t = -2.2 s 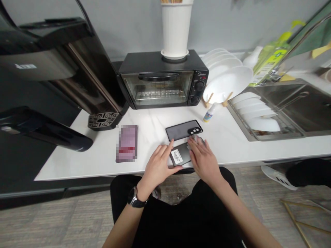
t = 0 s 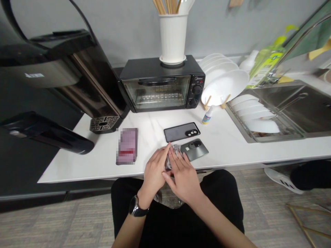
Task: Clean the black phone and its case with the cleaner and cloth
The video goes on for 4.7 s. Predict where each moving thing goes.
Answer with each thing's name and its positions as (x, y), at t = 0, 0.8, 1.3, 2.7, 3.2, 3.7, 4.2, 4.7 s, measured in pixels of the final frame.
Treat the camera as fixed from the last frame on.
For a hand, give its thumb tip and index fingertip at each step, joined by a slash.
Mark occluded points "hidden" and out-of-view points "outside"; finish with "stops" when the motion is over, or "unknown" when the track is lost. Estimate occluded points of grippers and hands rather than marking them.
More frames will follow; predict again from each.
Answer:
gray cleaning cloth: (173, 152) (174, 151) (203, 142) (186, 158) (178, 147) (200, 147) (180, 158) (176, 148)
black phone case: (182, 132) (182, 132) (182, 132) (182, 132) (168, 126) (153, 127) stops
left hand: (171, 165)/(171, 143) (167, 163)/(171, 142) (177, 167)/(171, 142) (175, 167)/(169, 141) (172, 164)/(169, 142) (179, 167)/(171, 141) (174, 165)/(169, 141) (174, 164)/(170, 140)
right hand: (166, 171)/(168, 151) (163, 170)/(168, 150) (192, 154)/(198, 136) (180, 175)/(180, 158) (169, 161)/(175, 144) (194, 157)/(197, 141) (177, 174)/(174, 156) (170, 163)/(173, 145)

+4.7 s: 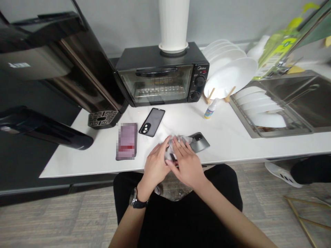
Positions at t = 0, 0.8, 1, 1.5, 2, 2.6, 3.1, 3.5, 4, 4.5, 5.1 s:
black phone: (194, 143) (194, 145) (191, 146) (195, 145) (186, 149) (189, 149) (192, 146) (184, 149) (190, 149) (193, 147) (195, 146)
gray cleaning cloth: (176, 144) (178, 147) (188, 154) (177, 147) (198, 136) (205, 145) (179, 156) (189, 139) (204, 145) (184, 158) (178, 150)
left hand: (175, 160)/(170, 136) (173, 160)/(170, 137) (177, 162)/(171, 136) (170, 160)/(171, 138) (178, 161)/(173, 136) (180, 163)/(173, 137) (175, 163)/(172, 138) (176, 161)/(172, 137) (180, 164)/(174, 138) (177, 162)/(174, 138) (174, 161)/(174, 138)
right hand: (170, 159)/(173, 141) (167, 168)/(170, 147) (187, 169)/(184, 151) (167, 164)/(170, 145) (187, 147)/(192, 133) (198, 157)/(198, 142) (179, 174)/(176, 155) (182, 153)/(184, 138) (199, 157)/(199, 141) (180, 176)/(177, 157) (168, 169)/(171, 149)

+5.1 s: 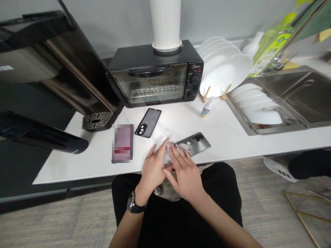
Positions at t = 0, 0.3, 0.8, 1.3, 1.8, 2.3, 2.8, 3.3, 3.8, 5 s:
black phone: (192, 146) (188, 147) (191, 147) (185, 149) (191, 145) (192, 144) (185, 147) (189, 145) (189, 145) (183, 146)
gray cleaning cloth: (175, 151) (197, 150) (175, 156) (195, 137) (179, 158) (177, 150) (196, 134) (208, 141) (199, 150) (192, 134)
right hand: (165, 170)/(168, 150) (192, 167)/(190, 149) (169, 173)/(169, 153) (189, 149)/(189, 136) (182, 174)/(176, 157) (170, 167)/(171, 150) (188, 146)/(193, 132) (196, 154)/(197, 139) (191, 167)/(188, 151) (182, 151)/(186, 136)

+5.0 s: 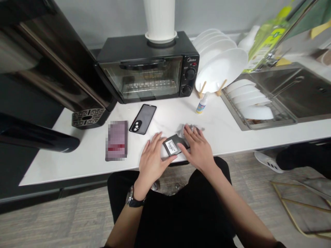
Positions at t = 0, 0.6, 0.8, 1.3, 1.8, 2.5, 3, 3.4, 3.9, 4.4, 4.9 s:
black phone: (179, 143) (179, 144) (189, 140) (178, 144) (180, 144) (177, 145) (180, 143) (182, 143) (188, 135) (190, 137) (180, 142)
gray cleaning cloth: (188, 131) (193, 131) (171, 144) (180, 135) (193, 131) (181, 134) (195, 129) (195, 142) (177, 140) (177, 140) (195, 128)
left hand: (173, 156)/(168, 140) (174, 157)/(168, 141) (170, 156)/(168, 141) (172, 156)/(168, 141) (174, 157)/(168, 141) (172, 157)/(168, 141) (173, 157)/(168, 141) (173, 156)/(168, 141) (169, 152)/(173, 144) (171, 151)/(175, 147) (171, 150)/(174, 146)
right hand: (178, 148)/(182, 133) (183, 144)/(185, 130) (166, 159)/(167, 141) (171, 150)/(172, 135) (184, 143)/(185, 129) (170, 152)/(174, 134) (182, 144)/(188, 128) (189, 157)/(187, 142) (175, 150)/(168, 142) (168, 153)/(169, 141) (173, 149)/(179, 132)

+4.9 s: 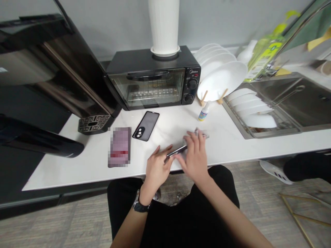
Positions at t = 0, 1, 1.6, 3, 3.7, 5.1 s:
black phone: (183, 148) (185, 149) (185, 147) (190, 145) (190, 145) (181, 148)
gray cleaning cloth: (197, 134) (204, 138) (208, 136) (180, 145) (175, 147) (189, 139)
left hand: (173, 155)/(176, 152) (175, 155)/(179, 151) (174, 154)/(178, 150) (170, 155)/(174, 159) (169, 156)/(175, 157) (172, 153)/(175, 155)
right hand: (175, 155)/(182, 138) (189, 147)/(191, 138) (187, 150)/(191, 134) (166, 166)/(169, 148) (167, 165)/(165, 151) (176, 163)/(180, 142)

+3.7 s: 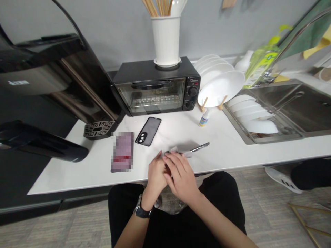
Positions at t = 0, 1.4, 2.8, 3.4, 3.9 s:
black phone: (191, 151) (183, 153) (190, 150) (184, 151) (186, 150)
gray cleaning cloth: (176, 152) (190, 145) (174, 153) (194, 143) (199, 140)
right hand: (169, 170)/(167, 157) (178, 168)/(181, 147) (166, 177)/(168, 156) (176, 170)/(183, 146) (179, 165)/(189, 141)

